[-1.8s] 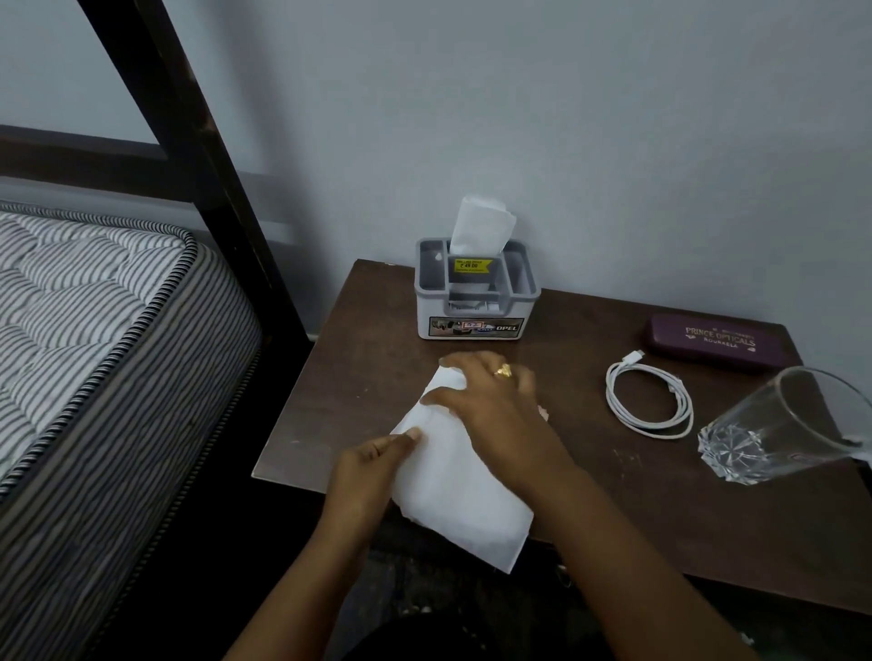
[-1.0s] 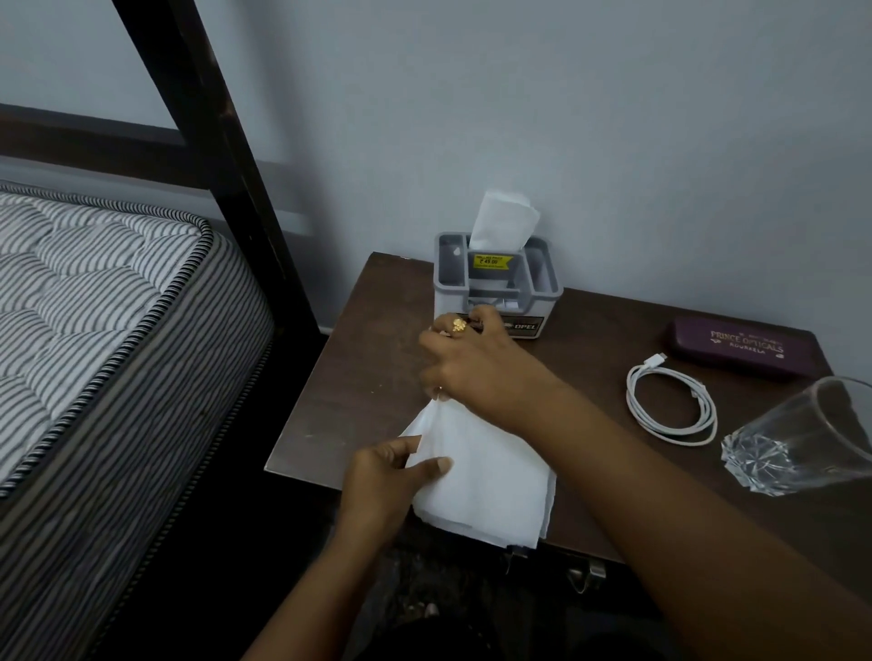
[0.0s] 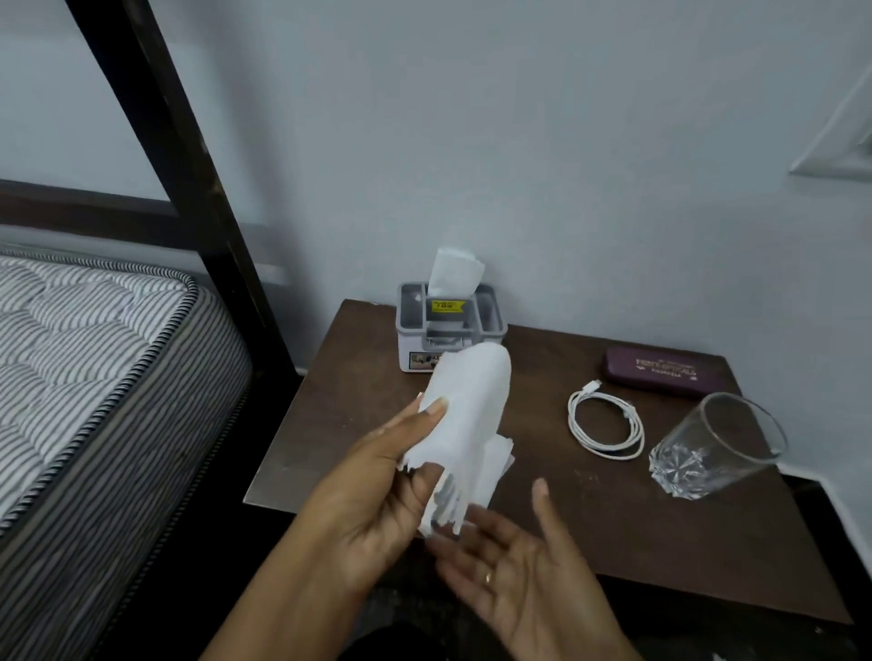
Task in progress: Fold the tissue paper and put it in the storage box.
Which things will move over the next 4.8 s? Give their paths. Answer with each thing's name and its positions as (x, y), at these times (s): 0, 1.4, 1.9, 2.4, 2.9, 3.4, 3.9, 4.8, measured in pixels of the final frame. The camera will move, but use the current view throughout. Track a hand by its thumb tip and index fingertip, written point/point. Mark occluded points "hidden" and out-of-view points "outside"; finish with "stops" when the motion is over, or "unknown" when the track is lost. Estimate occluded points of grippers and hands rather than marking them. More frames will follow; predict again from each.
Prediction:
white tissue paper bunch: (463, 416) (489, 567) (482, 576) (475, 585) (477, 588) (499, 476) (481, 296) (452, 291)
left hand: (446, 420)/(461, 406) (421, 530)/(405, 522) unknown
right hand: (526, 474)/(443, 513) (571, 550)/(535, 558) unknown

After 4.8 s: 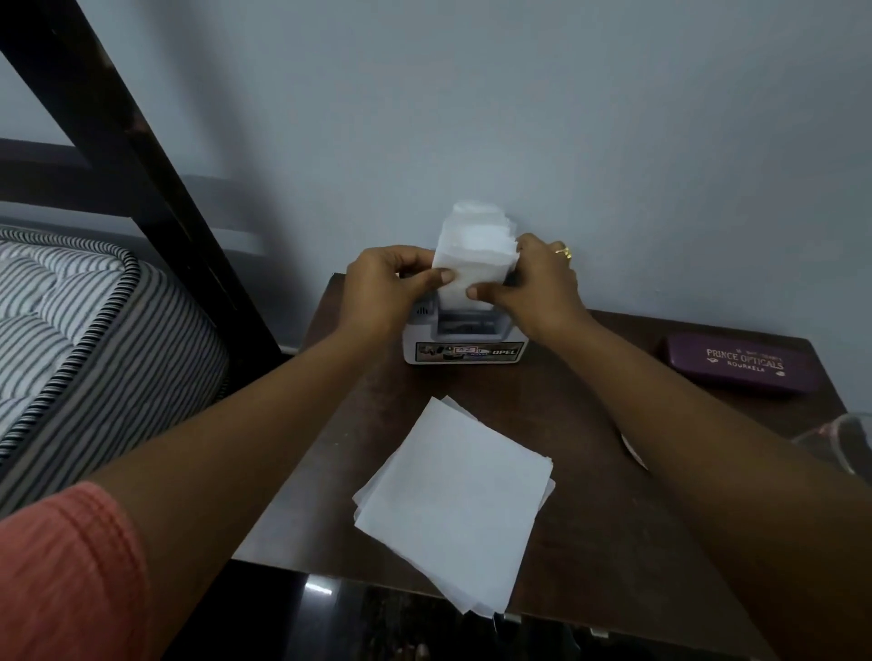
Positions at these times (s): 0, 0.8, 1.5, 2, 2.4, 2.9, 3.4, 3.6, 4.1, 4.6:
white tissue paper bunch: (454, 504) (454, 504) (458, 490) (465, 498) (467, 497) (465, 498) (452, 494) (452, 496) (455, 498) (467, 492)
left hand: (448, 268)/(446, 260) (458, 270)/(447, 260) (368, 464)/(374, 485) (386, 520)/(380, 539) (388, 524)/(382, 509) (375, 533)/(375, 505) (381, 560)/(387, 537) (375, 550)/(389, 540) (381, 555)/(382, 535) (379, 557)/(380, 537)
right hand: (463, 285)/(496, 255) (470, 281)/(484, 275) (423, 581)/(413, 550) (378, 593)/(384, 548) (384, 569)/(388, 556) (413, 549)/(400, 550) (402, 583)/(400, 580) (383, 598)/(386, 595) (502, 479)/(498, 501) (412, 601)/(407, 572)

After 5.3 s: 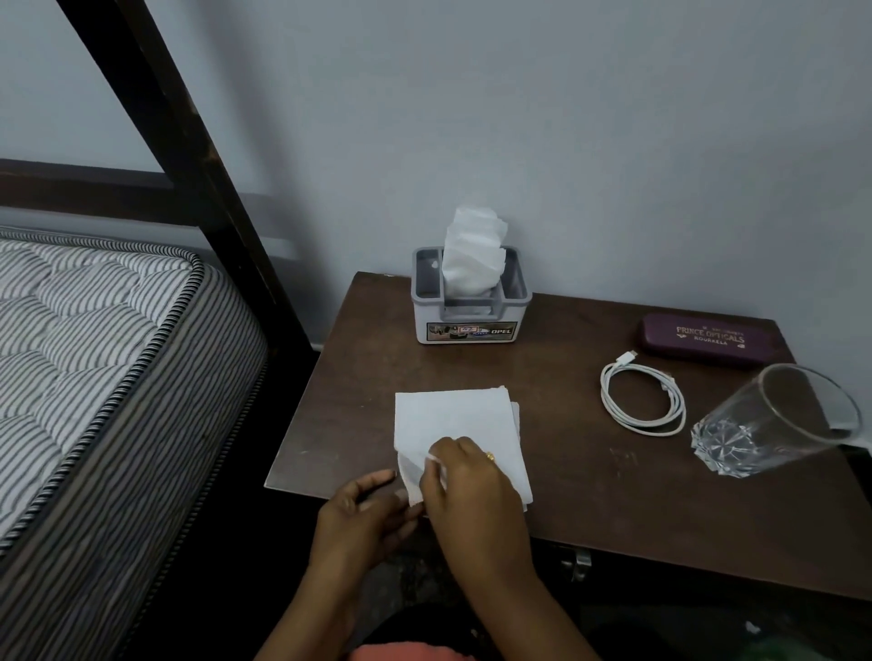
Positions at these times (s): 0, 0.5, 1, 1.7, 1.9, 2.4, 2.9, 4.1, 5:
white tissue paper bunch: (461, 439) (462, 446) (459, 453) (471, 448) (466, 450) (468, 448) (504, 439) (429, 560) (476, 622)
left hand: (403, 492)/(402, 476) (420, 492)/(407, 465) (422, 467)/(424, 429) (405, 463)/(438, 454) (402, 433)/(435, 448) (436, 419)/(443, 433) (429, 389)/(438, 409) (484, 513)/(534, 471) (476, 569)/(551, 525)
right hand: (422, 467)/(425, 468) (463, 433)/(459, 451) (555, 317)/(547, 315) (449, 516)/(434, 501) (433, 520)/(422, 509) (463, 518)/(421, 544) (564, 442)/(490, 415) (514, 571)/(535, 455) (546, 615)/(554, 475)

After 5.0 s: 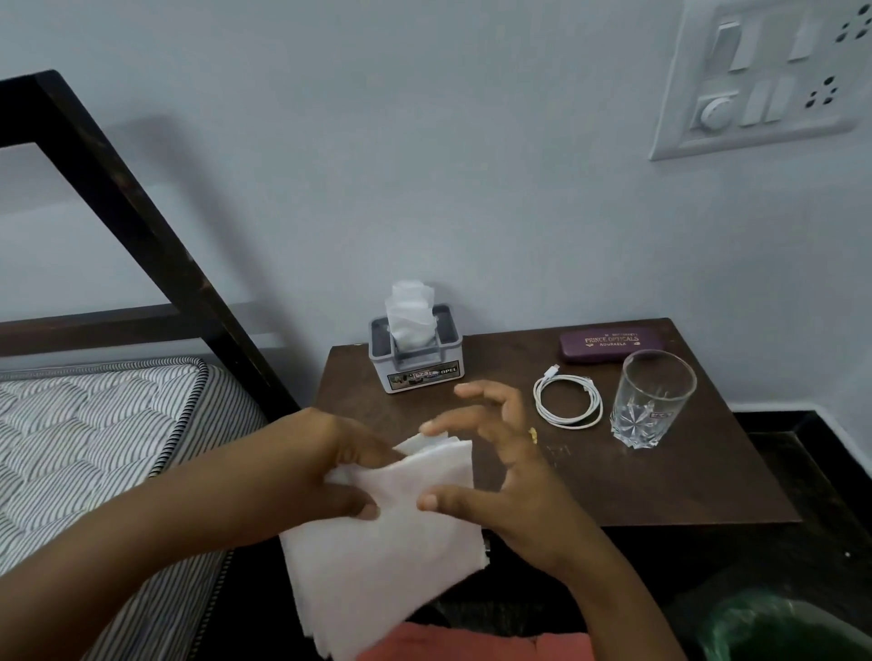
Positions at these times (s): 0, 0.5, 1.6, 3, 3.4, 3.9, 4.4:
white tissue paper bunch: (388, 538) (387, 525) (393, 474) (400, 468) (412, 461) (429, 371) (410, 307)
left hand: (387, 509)/(430, 475) (375, 507)/(411, 470) (346, 464)/(375, 459) (369, 476)/(359, 430) (367, 478)/(367, 440) (410, 368)/(422, 372) (389, 301)/(394, 301)
right hand: (415, 515)/(418, 439) (434, 498)/(406, 485) (457, 435)/(430, 442) (450, 463)/(439, 437) (447, 442)/(449, 440) (428, 415)/(427, 367) (419, 333)/(426, 323)

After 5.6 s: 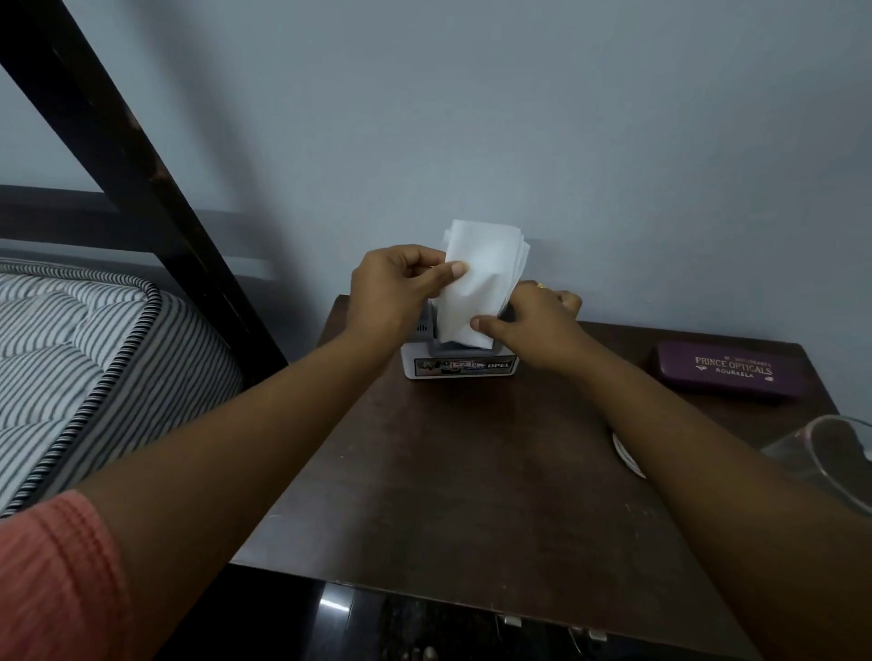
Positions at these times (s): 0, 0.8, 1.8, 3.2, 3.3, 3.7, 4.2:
white tissue paper bunch: (480, 284) (471, 294) (473, 305) (468, 309) (466, 310) (456, 317) (456, 317)
left hand: (460, 260)/(453, 266) (454, 313)/(449, 285) (456, 302)/(447, 286) (443, 297)/(431, 290) (446, 293)/(432, 283) (395, 296)/(381, 280) (381, 317)/(396, 321)
right hand: (474, 305)/(482, 300) (470, 305)/(479, 319) (475, 300)/(490, 288) (469, 304)/(472, 284) (472, 296)/(474, 281) (511, 288)/(517, 274) (512, 337)/(505, 322)

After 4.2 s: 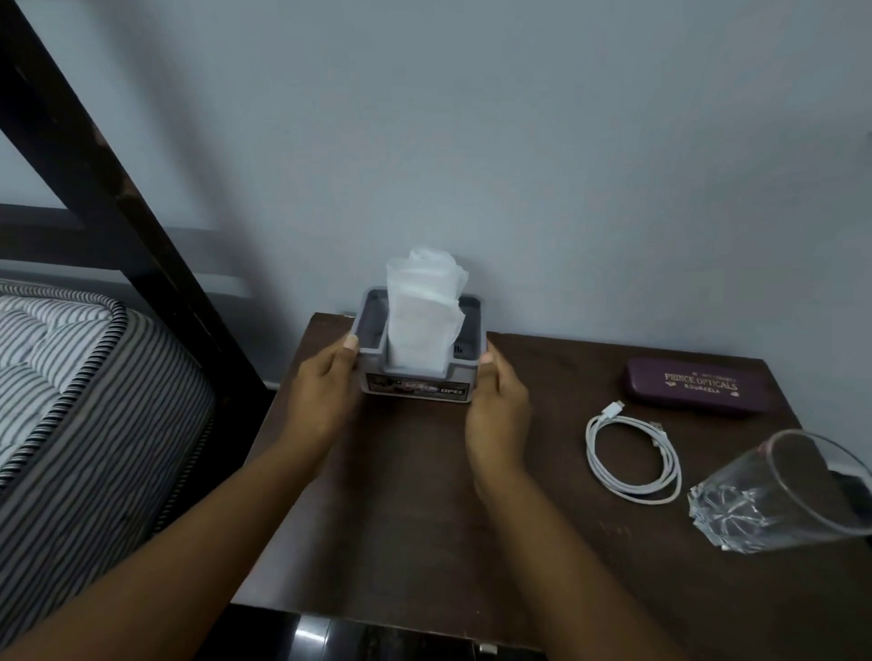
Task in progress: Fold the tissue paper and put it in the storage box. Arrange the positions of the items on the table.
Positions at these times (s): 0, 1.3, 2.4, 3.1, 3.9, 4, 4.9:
coiled white cable: (634, 458) (496, 499) (375, 502) stops
purple glasses case: (696, 387) (696, 387) (696, 387) (687, 385) (604, 379) stops
clear drinking glass: (777, 496) (777, 496) (777, 496) (777, 496) (777, 496) (777, 496) (727, 500)
left hand: (353, 334)/(370, 338) (464, 493)/(465, 445) (559, 467)/(559, 428) (620, 421)/(611, 368) (561, 425)/(518, 364) (572, 449)/(527, 383) (708, 563)/(670, 481)
right hand: (486, 354)/(479, 339) (501, 551)/(476, 527) outside (753, 402)/(749, 380) (683, 393)/(672, 373) (737, 423)/(705, 394) (691, 559)/(711, 494)

